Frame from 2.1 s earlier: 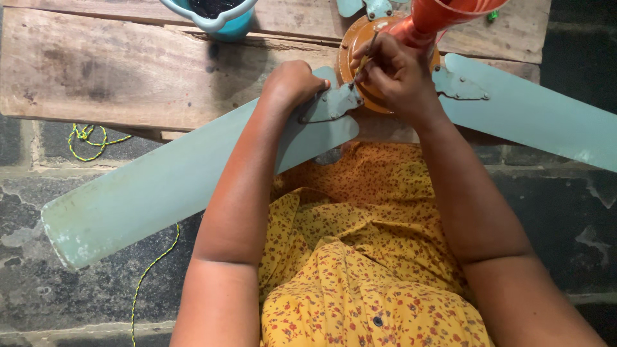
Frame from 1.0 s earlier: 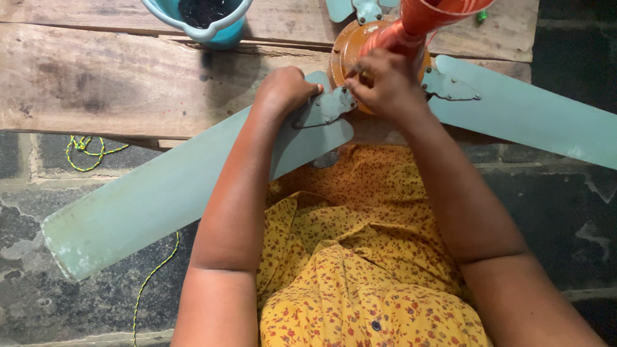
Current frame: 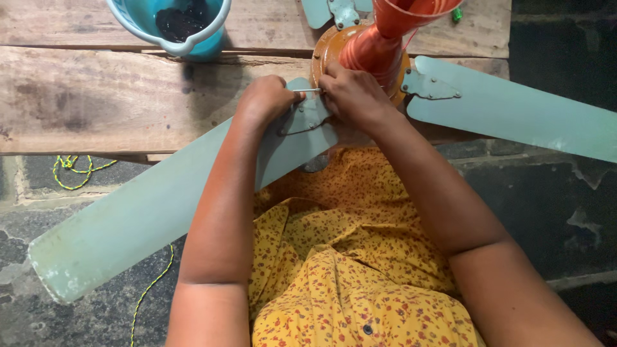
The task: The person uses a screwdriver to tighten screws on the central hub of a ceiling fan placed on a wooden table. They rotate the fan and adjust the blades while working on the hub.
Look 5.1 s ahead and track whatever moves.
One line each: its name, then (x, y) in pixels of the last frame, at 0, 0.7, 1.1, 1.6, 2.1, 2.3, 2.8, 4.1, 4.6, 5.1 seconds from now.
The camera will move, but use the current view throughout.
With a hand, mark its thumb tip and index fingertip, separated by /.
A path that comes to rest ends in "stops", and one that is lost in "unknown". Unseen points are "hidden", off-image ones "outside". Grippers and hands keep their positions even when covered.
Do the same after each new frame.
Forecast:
pale blue fan blade: (174, 195) (174, 194) (169, 192) (162, 196) (165, 193) (164, 194) (162, 193) (163, 190) (147, 126) (145, 104)
thin screwdriver with yellow grip: (318, 90) (321, 91) (406, 68) (499, 42) (492, 48) (494, 49) (493, 51) (493, 46) (550, 33) (522, 50)
left hand: (304, 96)/(284, 100) (303, 96)/(283, 99) (297, 91)/(279, 97) (292, 93)/(272, 94) (295, 91)/(274, 98) (295, 91)/(273, 97) (294, 91)/(273, 93) (295, 89)/(275, 94) (326, 121)/(303, 103) (296, 155)/(268, 134)
right hand: (331, 93)/(329, 84) (333, 103)/(326, 89) (415, 93)/(417, 81) (477, 43)/(483, 38) (474, 47)/(479, 44) (475, 49)/(481, 46) (472, 51)/(481, 45) (472, 47)/(489, 30) outside outside

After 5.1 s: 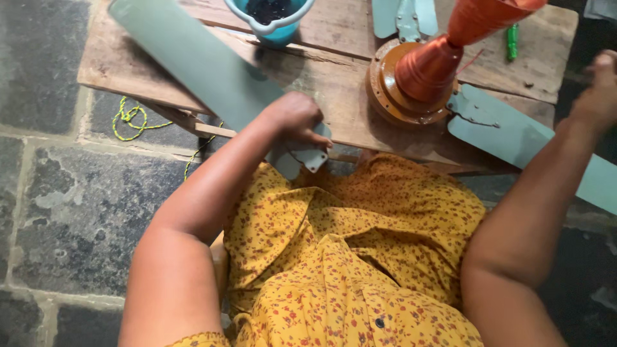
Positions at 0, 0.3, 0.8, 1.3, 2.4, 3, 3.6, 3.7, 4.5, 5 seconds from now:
pale blue fan blade: (212, 77) (202, 72) (194, 55) (191, 66) stops
ceiling fan with orange hub: (414, 80) (414, 80) (409, 76) (399, 70) (406, 76) (404, 74) (403, 76) (401, 79) (410, 81) (408, 80)
thin screwdriver with yellow grip: (549, 91) (536, 98) (488, 124) (470, 123) (490, 79) (520, 91) (512, 111) (508, 115) (559, 93) (480, 100)
small dark screw: (528, 85) (528, 85) (528, 85) (528, 85) (493, 75) (501, 115) stops
left hand: (326, 148)/(305, 127) (311, 133)/(293, 116) (305, 121)/(309, 85) (382, 119)/(386, 61) (380, 121)/(376, 69) (381, 120)/(378, 70) (384, 113)/(377, 66) (386, 113)/(377, 66) (376, 113)/(363, 62) (396, 131)/(389, 62)
right hand: (608, 36)/(610, 25) (497, 105)/(516, 86) (463, 156)/(491, 99) (440, 155)/(467, 114) (481, 84)/(486, 70) (507, 91)/(515, 89) (496, 113)/(500, 105) (489, 113)/(495, 106) (559, 77)/(534, 86) (465, 99)/(464, 98)

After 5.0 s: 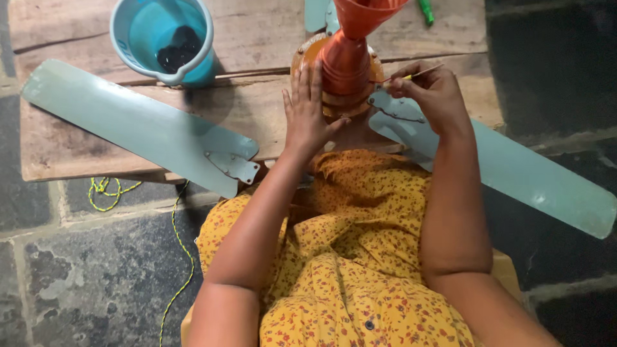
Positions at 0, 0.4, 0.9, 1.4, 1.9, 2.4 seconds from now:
ceiling fan with orange hub: (337, 76) (340, 79) (341, 69) (340, 61) stops
thin screwdriver with yellow grip: (410, 76) (405, 72) (396, 62) (380, 72) (376, 74) (392, 60)
left hand: (347, 124)/(314, 64) (348, 127)/(314, 68) (343, 96)/(322, 62) (378, 70)/(379, 51) (371, 71)/(370, 64) (346, 104)/(319, 47)
right hand: (395, 79)/(395, 78) (399, 76)/(400, 73) (384, 67)/(397, 69) (372, 86)/(373, 77) (371, 86)/(365, 73) (392, 68)/(387, 62)

